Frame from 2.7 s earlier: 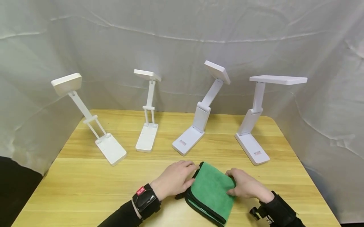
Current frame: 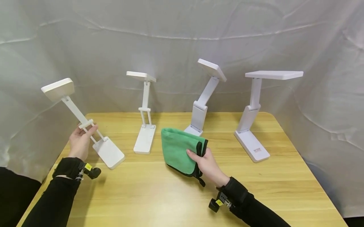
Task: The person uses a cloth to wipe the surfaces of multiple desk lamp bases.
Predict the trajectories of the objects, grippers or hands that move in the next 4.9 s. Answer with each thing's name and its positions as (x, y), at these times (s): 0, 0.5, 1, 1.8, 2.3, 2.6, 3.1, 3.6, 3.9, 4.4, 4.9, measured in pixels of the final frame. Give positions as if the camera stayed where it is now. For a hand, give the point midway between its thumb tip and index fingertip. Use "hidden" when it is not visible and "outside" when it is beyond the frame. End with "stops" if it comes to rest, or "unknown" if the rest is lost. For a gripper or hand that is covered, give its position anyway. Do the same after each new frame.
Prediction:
green cloth with black trim: (182, 152) (188, 153) (193, 153) (173, 177) (178, 185) (168, 174) (171, 178) (174, 185) (167, 172) (171, 179) (178, 187)
white folding desk lamp with twin-rod stem: (86, 124) (98, 135) (128, 146) (155, 142) stops
left hand: (96, 123) (112, 138) (142, 153) (166, 155) (166, 157) (166, 157) (167, 157) (167, 152) stops
right hand: (187, 145) (192, 146) (198, 148) (176, 182) (182, 189) (171, 182) (175, 185) (178, 190) (170, 179) (175, 184) (182, 192)

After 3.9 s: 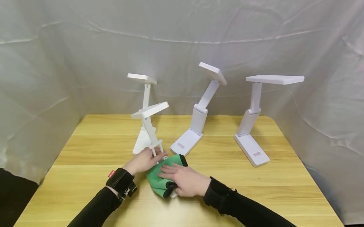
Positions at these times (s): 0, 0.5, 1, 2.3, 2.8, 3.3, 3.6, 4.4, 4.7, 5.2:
green cloth with black trim: (166, 175) (170, 182) (177, 191) (178, 192) (172, 188) (166, 175) (177, 192) (180, 186) (167, 177) (175, 178)
right hand: (170, 183) (174, 188) (182, 195) (182, 196) (177, 194) (171, 181) (181, 196) (184, 190) (171, 183) (180, 184)

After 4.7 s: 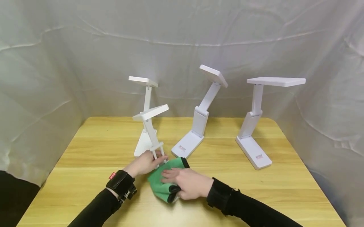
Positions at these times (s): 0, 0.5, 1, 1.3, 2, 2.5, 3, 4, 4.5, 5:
green cloth with black trim: (168, 179) (176, 181) (177, 192) (174, 181) (182, 180) (184, 186) (181, 180) (181, 181) (187, 188) (181, 192)
right hand: (172, 186) (181, 187) (181, 197) (177, 186) (182, 179) (180, 184) (181, 181) (186, 183) (193, 193) (180, 198)

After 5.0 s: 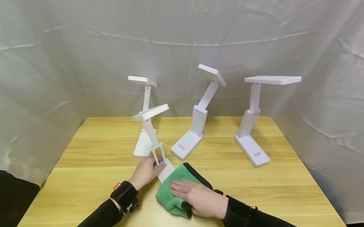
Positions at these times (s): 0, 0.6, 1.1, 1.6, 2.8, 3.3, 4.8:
green cloth with black trim: (181, 190) (192, 185) (188, 183) (184, 184) (178, 182) (177, 173) (182, 174)
left hand: (166, 164) (165, 170) stops
right hand: (181, 196) (192, 192) (188, 188) (186, 191) (180, 188) (179, 178) (178, 180)

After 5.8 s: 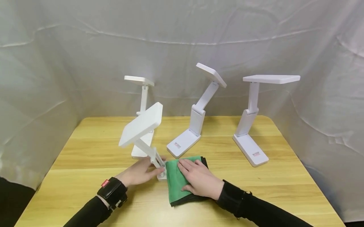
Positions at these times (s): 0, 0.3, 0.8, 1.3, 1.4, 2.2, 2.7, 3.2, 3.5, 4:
green cloth with black trim: (185, 180) (180, 180) (188, 177) (183, 178) (186, 177) (182, 178) (190, 175) (199, 175) (191, 176) (196, 176)
right hand: (180, 177) (174, 174) (181, 177) (175, 174) (179, 176) (174, 177) (183, 174) (194, 175) (183, 173) (188, 171)

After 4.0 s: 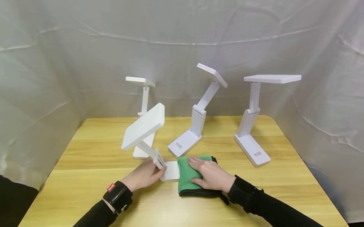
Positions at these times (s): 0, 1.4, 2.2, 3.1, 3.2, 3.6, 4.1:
green cloth with black trim: (197, 176) (192, 179) (197, 180) (199, 186) (199, 186) (196, 175) (196, 170)
left hand: (168, 166) (167, 166) (168, 172) (170, 176) stops
right hand: (190, 171) (185, 167) (190, 178) (198, 173) (198, 175) (197, 167) (195, 164)

